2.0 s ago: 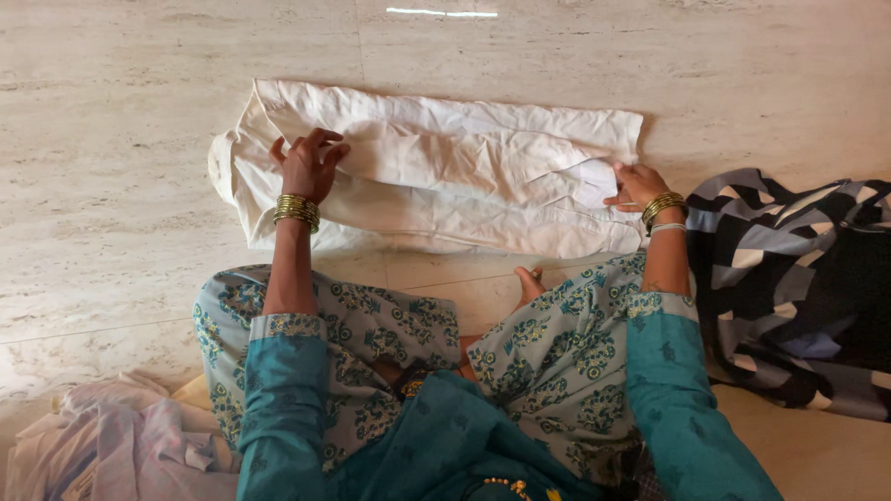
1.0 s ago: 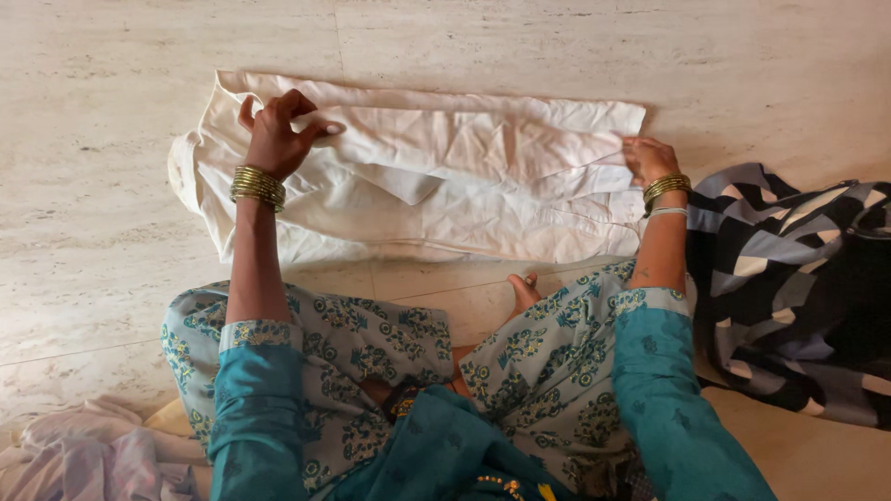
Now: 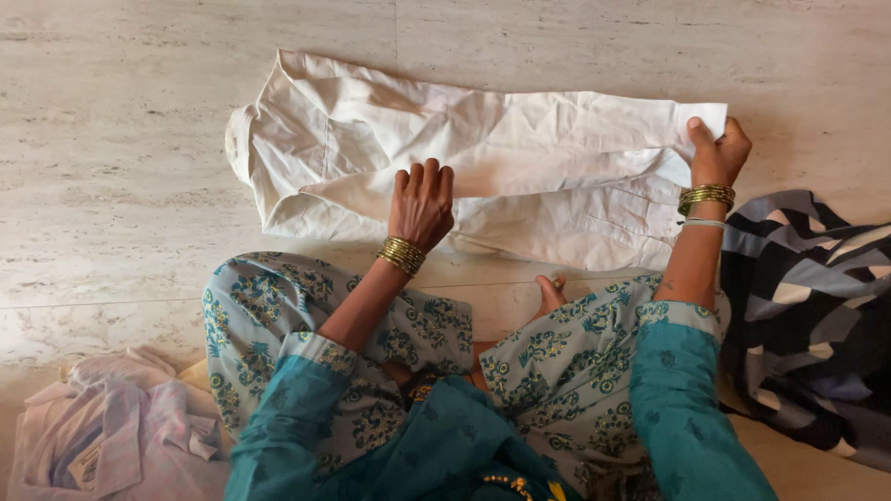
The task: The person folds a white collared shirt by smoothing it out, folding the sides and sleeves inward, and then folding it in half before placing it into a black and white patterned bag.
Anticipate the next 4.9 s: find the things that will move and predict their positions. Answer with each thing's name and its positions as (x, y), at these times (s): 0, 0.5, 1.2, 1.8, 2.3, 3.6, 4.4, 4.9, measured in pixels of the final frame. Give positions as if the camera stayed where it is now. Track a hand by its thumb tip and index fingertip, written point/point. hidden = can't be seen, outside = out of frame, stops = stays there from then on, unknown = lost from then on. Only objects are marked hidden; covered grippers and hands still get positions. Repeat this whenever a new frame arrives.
left hand: (437, 193)/(440, 182) (421, 149)/(399, 115) (484, 188)/(494, 145) (439, 184)/(384, 136) (432, 233)/(433, 189) (422, 228)/(419, 187) (446, 181)/(437, 136) (378, 133)/(334, 89)
right hand: (692, 120)/(696, 122) (660, 138)/(675, 133) (587, 126)/(620, 96) (581, 156)/(620, 132) (453, 199)/(484, 159) (424, 178)/(451, 130) (437, 174)/(447, 129) (428, 173)/(445, 129)

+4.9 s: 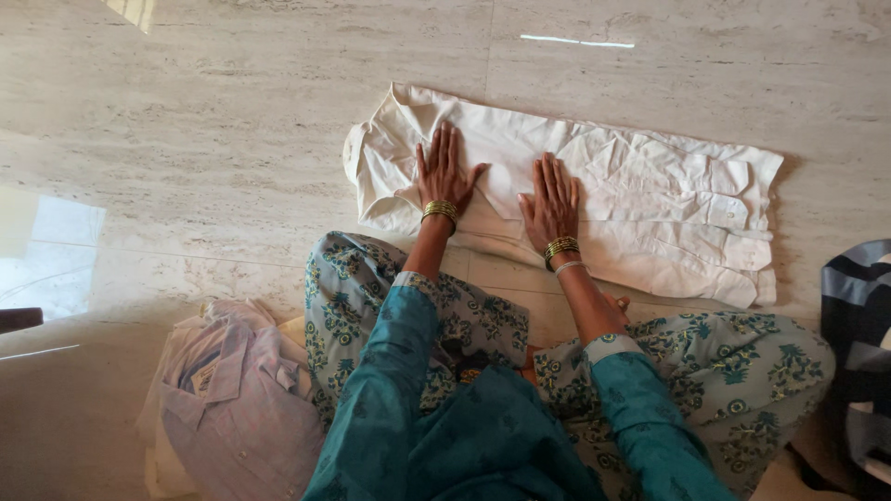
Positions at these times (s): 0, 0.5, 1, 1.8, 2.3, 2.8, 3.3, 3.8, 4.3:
white collared shirt: (562, 199) (565, 198) (557, 174) (557, 174) (557, 174) (557, 174) (557, 174) (544, 175) (540, 176)
left hand: (483, 164)/(454, 130) (418, 119)/(411, 113) (501, 145)/(503, 113) (515, 172)/(484, 135) (514, 171)/(482, 136) (517, 172)/(486, 135) (516, 176)/(486, 140) (639, 228)/(631, 181) (675, 245)/(667, 192)
right hand: (520, 196)/(539, 159) (525, 194)/(541, 159) (528, 194)/(544, 160) (662, 169)/(703, 148) (511, 189)/(537, 149) (663, 163)/(712, 146) (739, 173)/(786, 165) (742, 198)/(798, 216) (730, 199)/(766, 192)

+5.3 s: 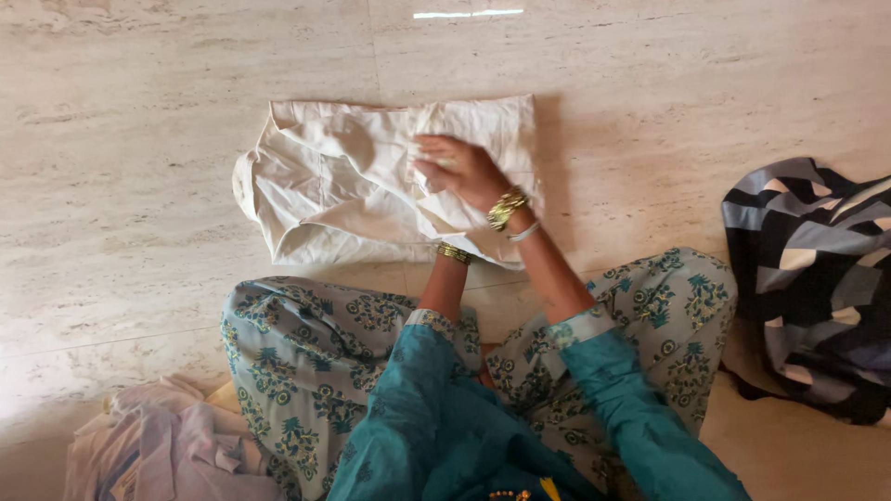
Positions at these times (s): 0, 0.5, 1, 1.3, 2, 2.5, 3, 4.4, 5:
left hand: (447, 175)/(470, 157) (450, 163)/(475, 149) (472, 174)/(447, 144) (481, 202)/(464, 163) (472, 210)/(454, 170) stops
right hand: (428, 164)/(429, 137) (479, 167)/(492, 133) (476, 169)/(494, 134) (483, 169)/(502, 135) (457, 138)/(478, 103) (409, 156)/(417, 119) (466, 136)/(483, 103) (438, 151)/(450, 115) (474, 205)/(499, 167)

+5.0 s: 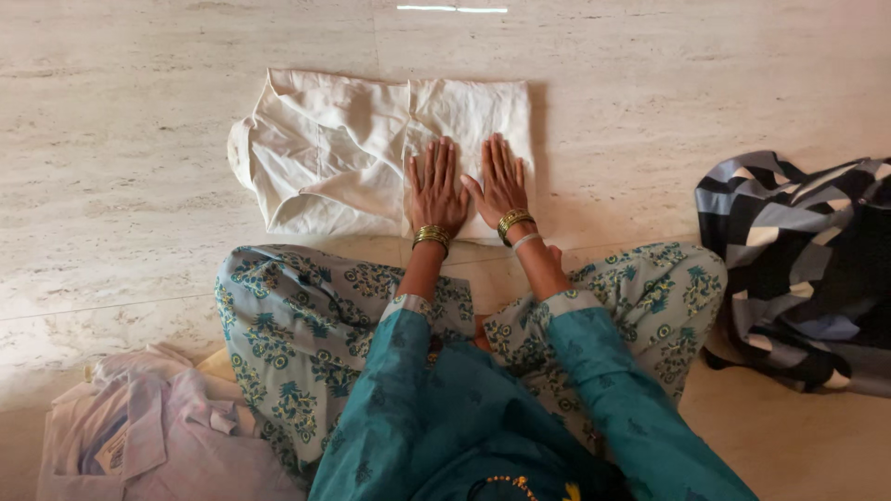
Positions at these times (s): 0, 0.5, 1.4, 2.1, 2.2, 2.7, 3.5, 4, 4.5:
white collared shirt: (388, 156) (388, 156) (412, 155) (427, 159) (427, 159) (427, 159) (419, 155) (396, 182) (292, 176)
left hand: (466, 184)/(449, 144) (463, 187)/(447, 149) (466, 199)/(458, 158) (473, 208)/(458, 169) (475, 207)/(460, 166) (479, 201)/(465, 159) (472, 194)/(456, 154) (436, 174)/(430, 143) (230, 141)/(290, 139)
right hand: (466, 177)/(491, 140) (499, 216)/(538, 188) (536, 166)/(550, 155) (434, 133)/(456, 95) (436, 118)/(455, 81) (447, 120)/(473, 76) (541, 135)/(552, 134) (518, 141)/(525, 130) (302, 173)/(314, 136)

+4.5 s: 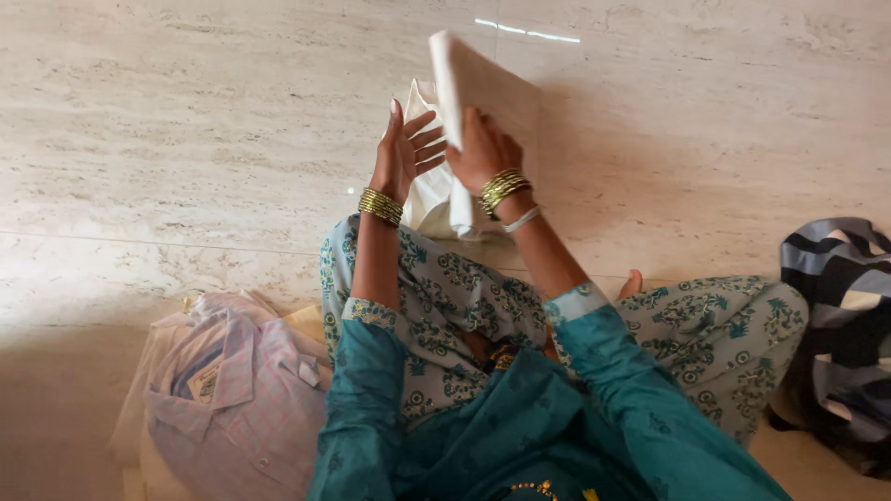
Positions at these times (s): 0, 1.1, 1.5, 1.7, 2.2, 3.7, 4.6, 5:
white collared shirt: (473, 142) (452, 148) (455, 156) (463, 157) (576, 101) (516, 167) stops
left hand: (398, 109)/(433, 120) (406, 151)/(378, 142) (404, 160)/(386, 142) (411, 162)/(393, 144) (443, 171)/(437, 163) (462, 114)/(456, 113) (504, 159)/(489, 121) (498, 166)/(492, 129)
right hand: (451, 149)/(469, 117) (480, 152)/(504, 111) (500, 165)/(509, 161) (506, 165)/(502, 165) (594, 100)/(604, 48) (583, 153)/(589, 145) (562, 177)/(576, 163) (538, 178)/(555, 150)

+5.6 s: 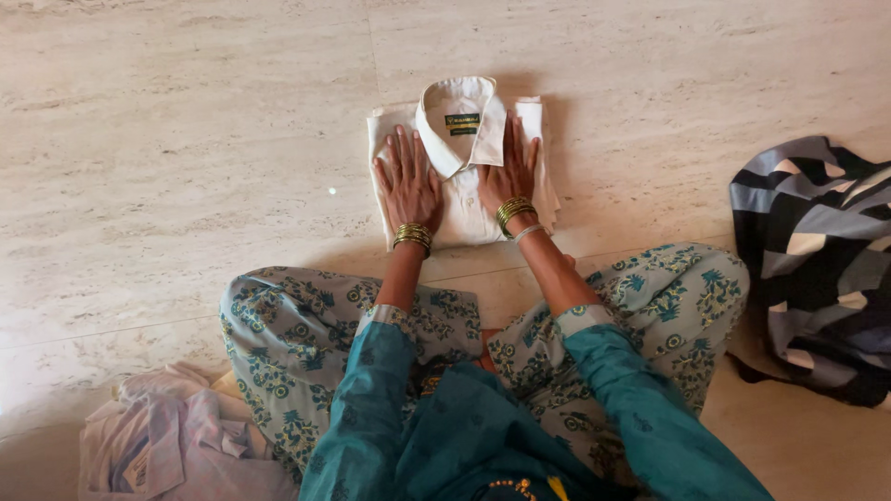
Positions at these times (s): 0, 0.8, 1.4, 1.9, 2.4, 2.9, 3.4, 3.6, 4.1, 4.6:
left hand: (431, 170)/(414, 132) (432, 172)/(413, 134) (428, 174)/(407, 137) (456, 180)/(434, 146) (432, 162)/(410, 105) (447, 199)/(422, 167) (438, 200)/(415, 168) (442, 200)/(418, 168) (450, 204)/(420, 172) (453, 204)/(433, 171)
right hand: (483, 154)/(509, 114) (487, 144)/(503, 105) (487, 142)/(526, 105) (477, 166)/(494, 131) (471, 167)/(496, 132) (464, 165)/(491, 130) (490, 184)/(519, 152) (463, 222)/(484, 187) (488, 224)/(500, 184) (484, 151)/(505, 111)

